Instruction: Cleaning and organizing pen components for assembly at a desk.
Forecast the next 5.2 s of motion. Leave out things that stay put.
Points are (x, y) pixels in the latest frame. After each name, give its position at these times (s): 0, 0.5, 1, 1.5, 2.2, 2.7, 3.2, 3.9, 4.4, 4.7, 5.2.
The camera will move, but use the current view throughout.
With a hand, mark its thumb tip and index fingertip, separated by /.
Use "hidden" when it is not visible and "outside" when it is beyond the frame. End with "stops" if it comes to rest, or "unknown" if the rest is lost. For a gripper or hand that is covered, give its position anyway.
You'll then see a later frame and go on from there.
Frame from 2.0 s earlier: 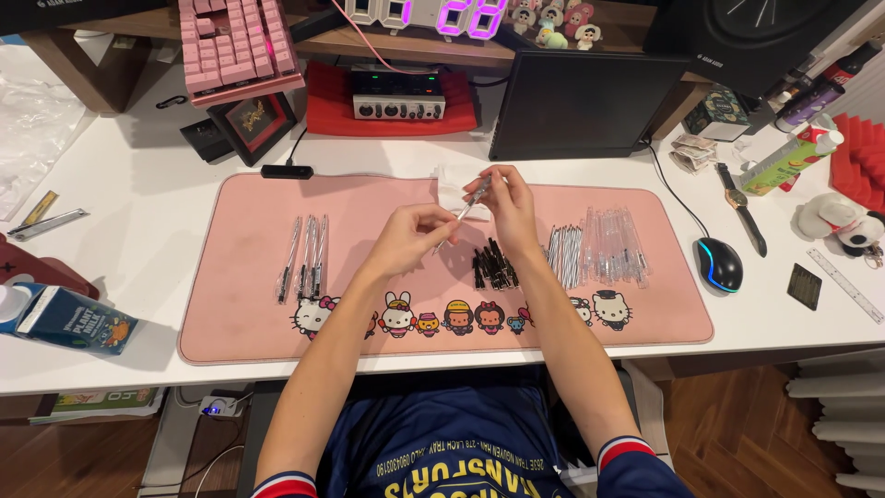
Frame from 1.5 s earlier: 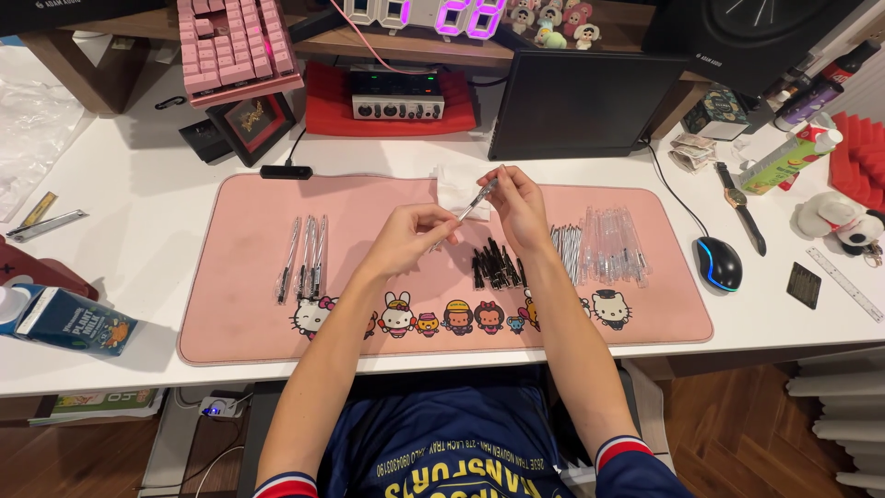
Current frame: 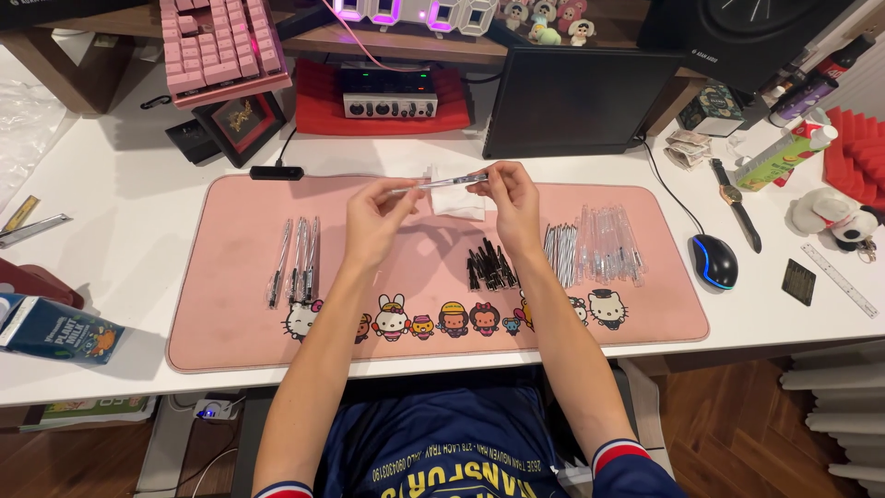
clear pen with black grip: (440, 183) (430, 180) (430, 182) (470, 188) (462, 198) (262, 212) (278, 260) (263, 256) (244, 250) stops
left hand: (420, 195)/(416, 180) (401, 181)/(399, 175) (405, 182)/(405, 178) (444, 218)/(440, 205) (450, 244)/(450, 229) (279, 218)/(267, 208) (268, 229)/(260, 231) (316, 207)/(311, 220) (379, 221)/(366, 233) (416, 215)/(402, 228) (431, 209)/(419, 224)
right hand: (494, 170)/(488, 170) (483, 176)/(479, 180) (477, 179)/(470, 168) (493, 173)/(489, 170) (470, 182)/(463, 176) (461, 189)/(453, 184) (460, 188)/(451, 186) (443, 195)/(434, 190) (580, 186)/(583, 183) (608, 222)/(620, 222) (668, 216)/(688, 219)

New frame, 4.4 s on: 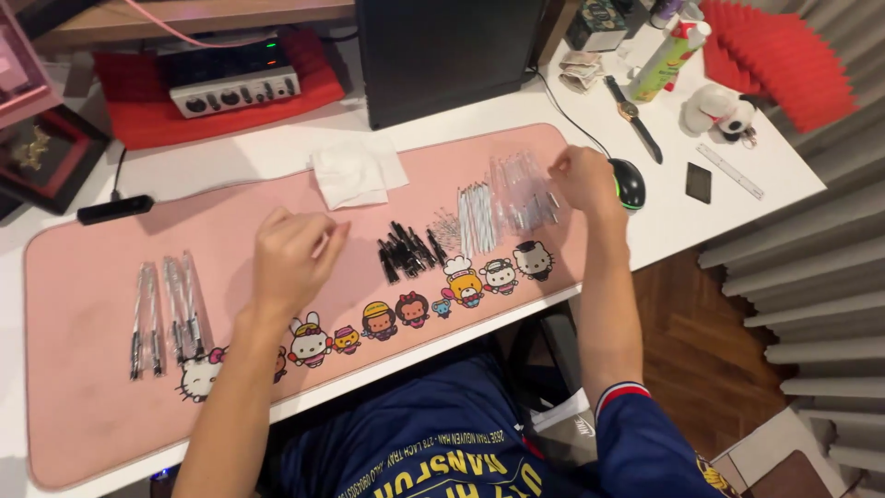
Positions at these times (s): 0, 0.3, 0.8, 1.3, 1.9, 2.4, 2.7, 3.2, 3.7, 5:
clear empty pen barrel: hidden hidden (641, 176) (405, 210) (353, 175) (355, 179) (353, 180) (356, 183) (366, 188) (405, 175)
white tissue: (353, 176) (353, 176) (353, 176) (353, 176) (353, 176) (365, 168) (360, 177) (362, 157) (268, 201) (354, 180)
left hand: (348, 225)/(335, 238) (386, 215)/(373, 229) (402, 207)/(391, 224) (401, 206)/(409, 209) (350, 174)/(362, 181) (354, 176)/(363, 180) (352, 176)/(361, 181) (352, 177)/(362, 181) (368, 178)/(369, 181) (394, 200)/(368, 189)
right hand: (554, 170)/(557, 166) (584, 203)/(595, 202) (643, 193)/(661, 196) (403, 219)/(412, 216) (424, 196)/(424, 182) (408, 190)/(418, 190) (410, 178)/(420, 181) (447, 133)/(445, 144) (389, 182)/(375, 185) (403, 177)/(396, 166)

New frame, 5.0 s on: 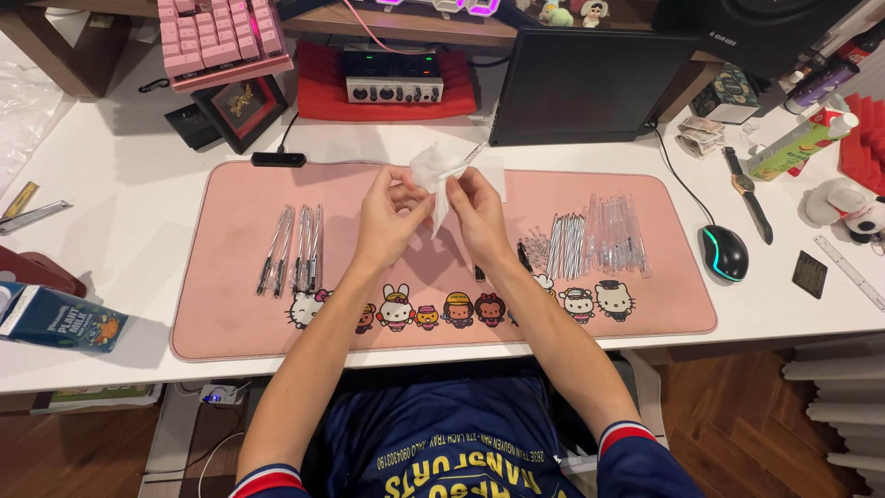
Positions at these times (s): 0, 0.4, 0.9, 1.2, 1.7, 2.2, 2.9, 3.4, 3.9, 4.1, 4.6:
clear empty pen barrel: (449, 176) (459, 173) (463, 174) (465, 174) (467, 174) (471, 170) (470, 175) (471, 170) (471, 183) stops
white tissue: (438, 177) (444, 180) (445, 177) (453, 175) (450, 178) (450, 178) (457, 176) (451, 178) (477, 167) (480, 168) (459, 177)
left hand: (438, 199)/(413, 187) (442, 211)/(429, 196) (439, 207)/(434, 195) (443, 201)/(445, 196) (436, 202)/(443, 208) (440, 199)/(439, 217) (441, 198)/(436, 206) (442, 201)/(436, 214) (445, 202)/(440, 211) (447, 204)/(442, 212) (445, 205)/(436, 217)
right hand: (447, 178)/(440, 167) (451, 178)/(446, 176) (449, 176)/(444, 175) (460, 170)/(453, 173) (455, 174)/(449, 178) (456, 175)/(449, 177) (469, 170)/(460, 173) (458, 174)/(450, 174) (498, 154)/(484, 153) (501, 155)/(488, 153) (478, 170)/(469, 178)

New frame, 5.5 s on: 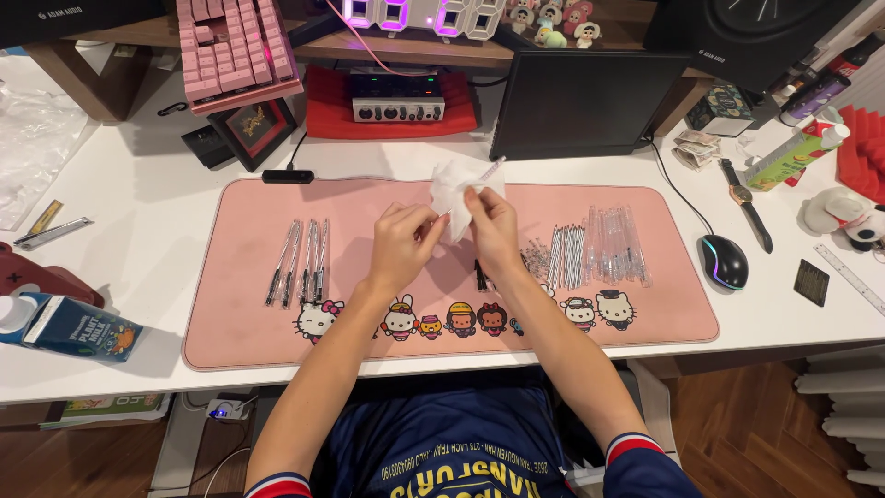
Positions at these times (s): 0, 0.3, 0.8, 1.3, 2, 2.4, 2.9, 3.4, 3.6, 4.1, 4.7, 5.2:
clear empty pen barrel: (472, 190) (466, 188) (447, 193) (428, 205) (408, 193) (414, 194) (412, 195) (434, 208) (435, 200) (471, 181) (471, 181) (475, 191)
white tissue: (456, 192) (445, 199) (437, 232) (435, 252) (432, 252) (435, 253) (435, 251) (436, 253) (438, 236) (449, 197) (452, 193) (466, 184)
left hand: (446, 215)/(437, 229) (446, 215)/(436, 232) (403, 194)/(409, 214) (427, 197)/(436, 198) (402, 183)/(413, 184) (412, 187)/(424, 188) (410, 187)/(421, 187) (435, 206)/(439, 212) (425, 196)/(432, 201) (448, 229)/(444, 221) (439, 229)/(440, 225) (445, 217)/(440, 220)
right hand: (466, 188)/(457, 192) (449, 196)/(442, 203) (444, 215)/(439, 222) (434, 240)/(422, 241) (435, 237)/(425, 240) (437, 236)/(425, 238) (439, 236)/(425, 237) (443, 230)/(430, 232) (447, 217)/(436, 219) (470, 187)/(460, 197) (465, 189)/(458, 192) (487, 177)/(477, 177)

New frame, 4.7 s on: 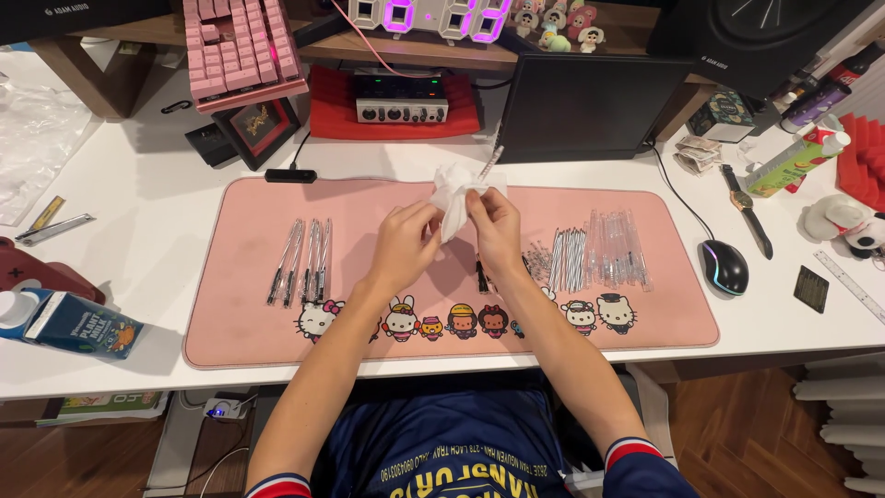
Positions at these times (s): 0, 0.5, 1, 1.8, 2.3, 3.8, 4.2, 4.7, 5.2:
white tissue: (455, 194) (469, 185) (460, 194) (461, 193) (488, 182) (467, 192) (453, 202) (447, 205) (453, 200)
right hand: (469, 190)/(462, 193) (491, 179)/(481, 178) (471, 190)/(466, 187) (472, 189)/(464, 185) (509, 171)/(499, 167) (488, 181)/(477, 181) (458, 197)/(453, 196) (455, 201)/(447, 202) (465, 194)/(456, 192)

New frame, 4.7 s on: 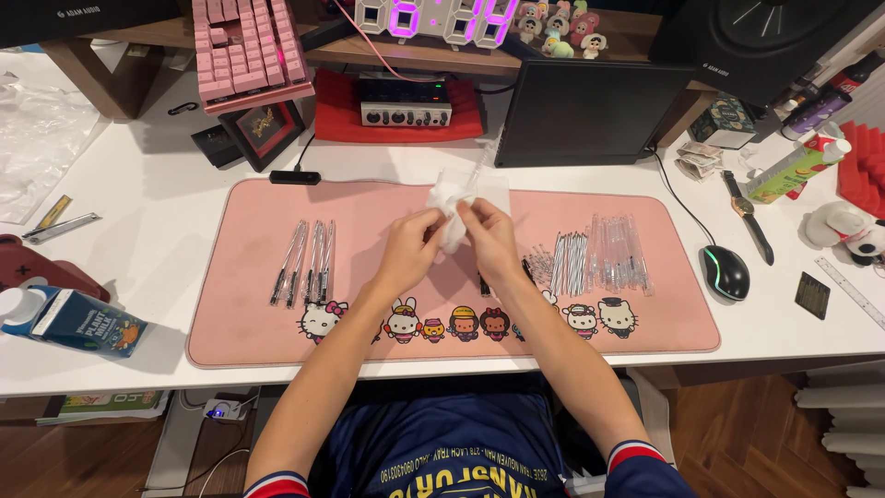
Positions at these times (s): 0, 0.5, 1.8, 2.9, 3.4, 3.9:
clear empty pen barrel: (469, 185) (473, 184) (464, 193) (424, 165) (467, 185) (462, 212)
white tissue: (449, 208) (455, 202) (515, 178) (469, 195) stops
left hand: (451, 226)/(445, 236) (450, 227)/(441, 240) (441, 218)/(442, 229) (405, 191)/(412, 211) (443, 214)/(449, 219) (451, 222)/(460, 230)
right hand: (457, 203)/(450, 204) (467, 196)/(458, 194) (537, 174)/(527, 166) (477, 206)/(479, 199) (473, 185)/(465, 165) (462, 209)/(449, 211)

